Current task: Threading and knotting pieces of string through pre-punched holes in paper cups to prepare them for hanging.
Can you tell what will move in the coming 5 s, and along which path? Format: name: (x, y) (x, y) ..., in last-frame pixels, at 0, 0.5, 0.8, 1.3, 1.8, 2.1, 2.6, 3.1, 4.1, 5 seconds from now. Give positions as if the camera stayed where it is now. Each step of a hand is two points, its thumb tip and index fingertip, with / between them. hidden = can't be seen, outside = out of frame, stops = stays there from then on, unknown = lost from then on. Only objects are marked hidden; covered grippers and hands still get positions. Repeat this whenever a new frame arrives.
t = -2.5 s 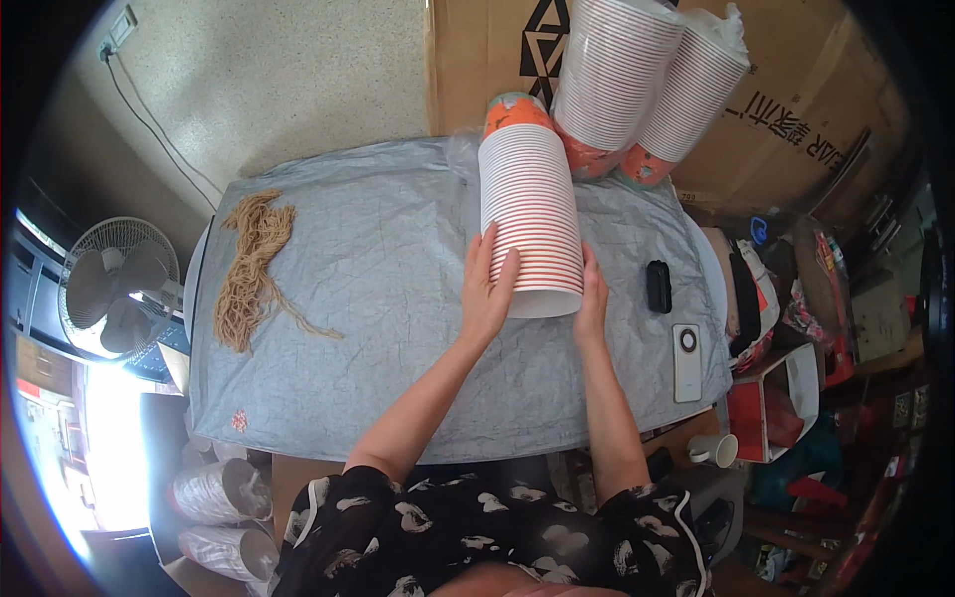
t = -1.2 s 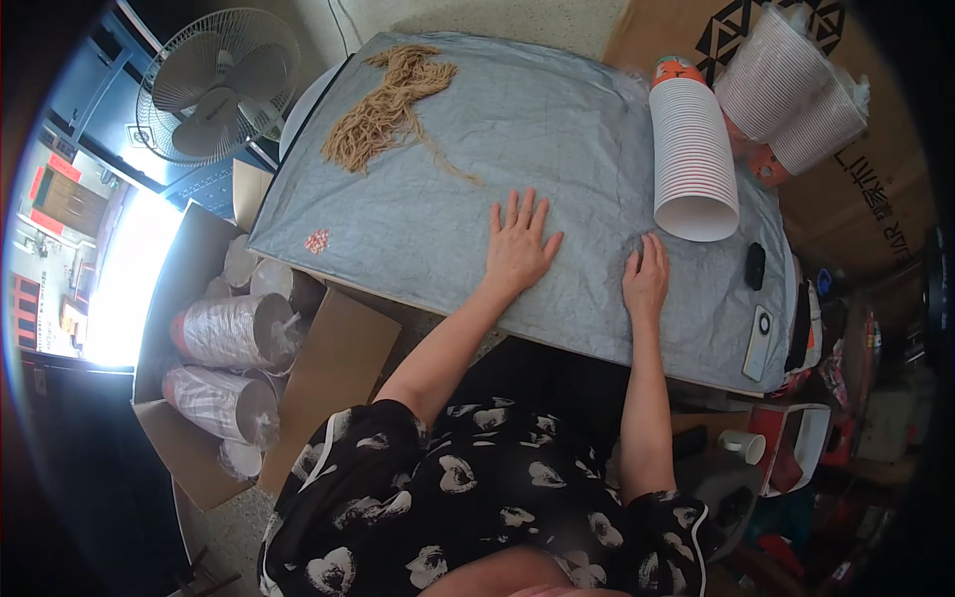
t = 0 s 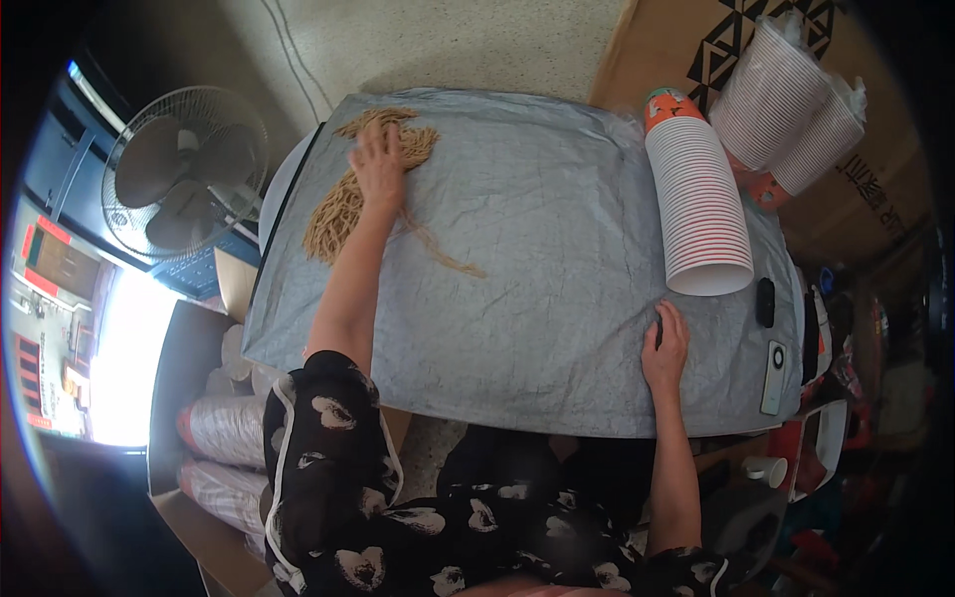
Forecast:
bundle of tan strings: (363, 179) (389, 149) (437, 237) (576, 299) (589, 241) (595, 197) (447, 233) (388, 230) (410, 219) (387, 200)
left hand: (387, 158)/(385, 130) (360, 112)/(382, 115) (401, 142)/(452, 161) (545, 285)/(556, 263) (551, 51)/(608, 67) unknown

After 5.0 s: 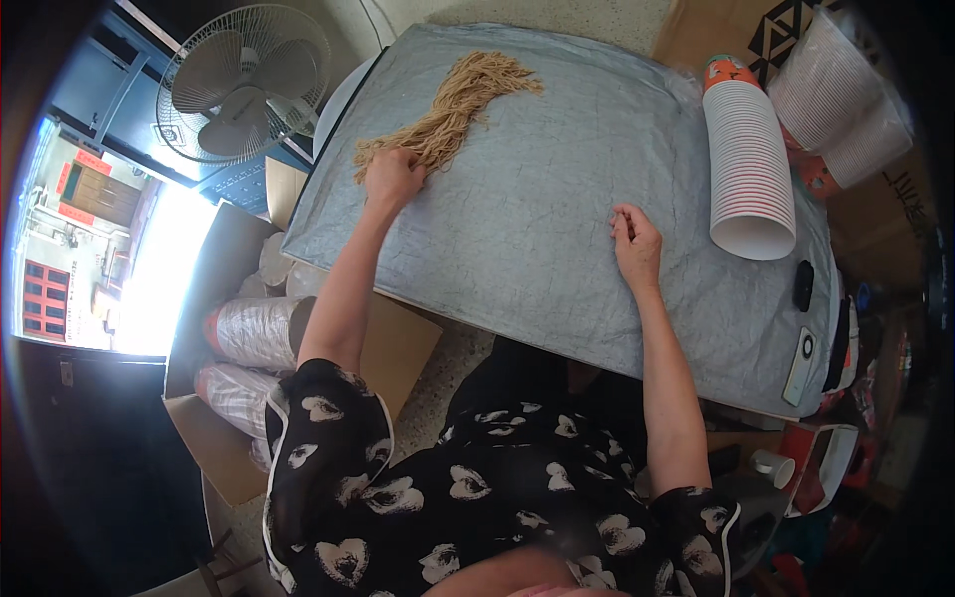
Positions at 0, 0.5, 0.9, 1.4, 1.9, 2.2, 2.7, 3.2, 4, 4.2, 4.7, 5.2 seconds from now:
left hand: (421, 162)/(415, 159) (421, 167)/(414, 178) (413, 163)/(418, 153) (471, 153)/(444, 155) (415, 187)/(421, 179) (426, 165)/(419, 159) (416, 141)/(413, 148) (428, 187)/(426, 190) (402, 157)/(400, 147) (432, 162)/(421, 162) (451, 202)/(448, 194) (466, 150)/(461, 170)

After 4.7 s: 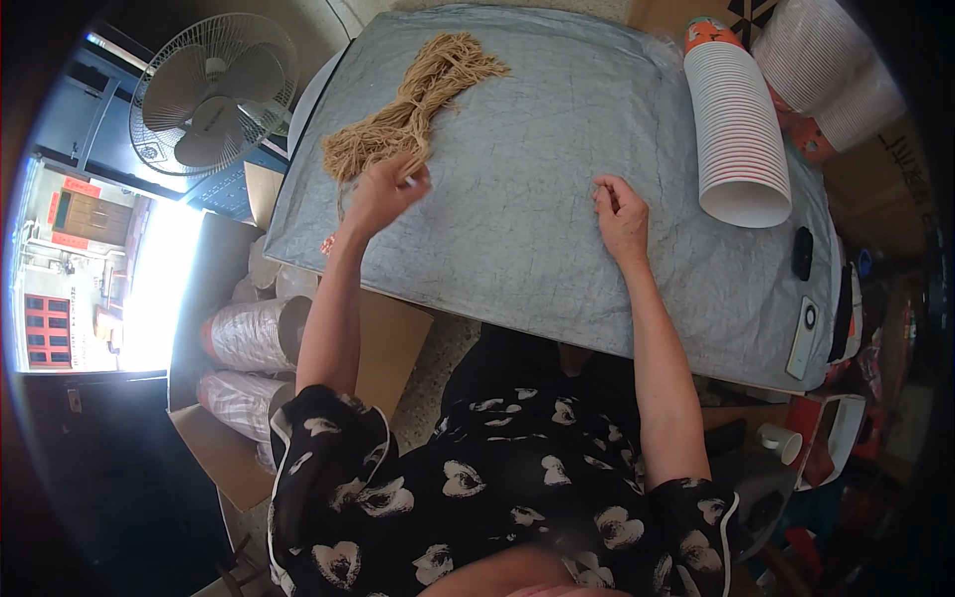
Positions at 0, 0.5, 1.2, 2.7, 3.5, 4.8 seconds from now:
left hand: (423, 190)/(420, 182) (438, 135)/(435, 156) (422, 148)/(427, 143) (409, 175)/(407, 173) (405, 173)/(409, 174) (439, 280)/(438, 279)
right hand: (603, 188)/(599, 181) (603, 189)/(600, 182) (473, 150)/(475, 148) (432, 165)/(430, 172) (460, 162)/(457, 164) (520, 279)/(514, 285)

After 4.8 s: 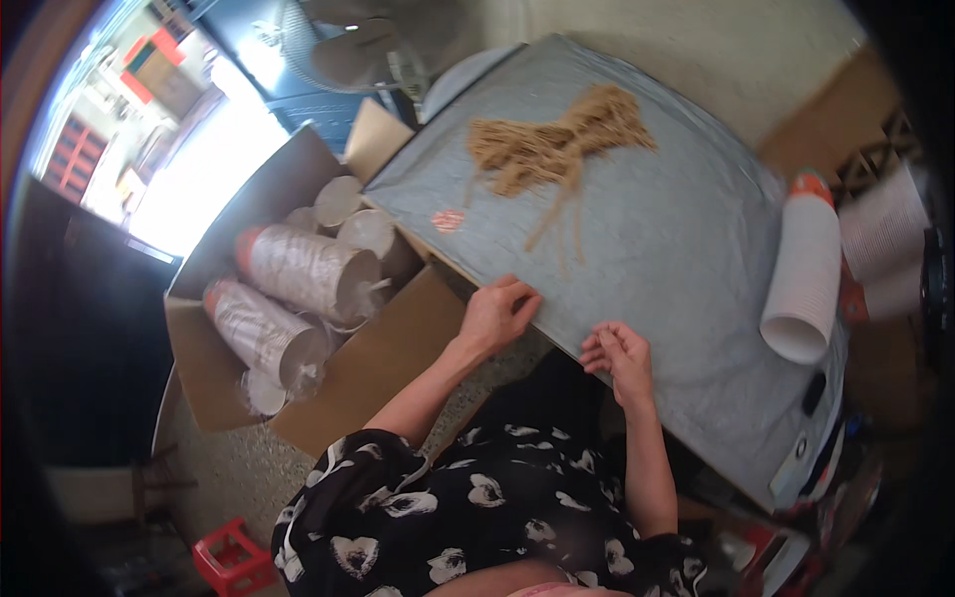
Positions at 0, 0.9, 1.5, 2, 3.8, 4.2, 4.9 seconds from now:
left hand: (536, 299)/(532, 297) (610, 333)/(610, 329) (607, 333)/(608, 331) stops
right hand: (604, 327)/(594, 330) (594, 425)/(610, 413) (743, 310)/(737, 292) (744, 305)/(739, 280) (728, 306)/(735, 277) (729, 306)/(734, 277) (741, 302)/(737, 297)

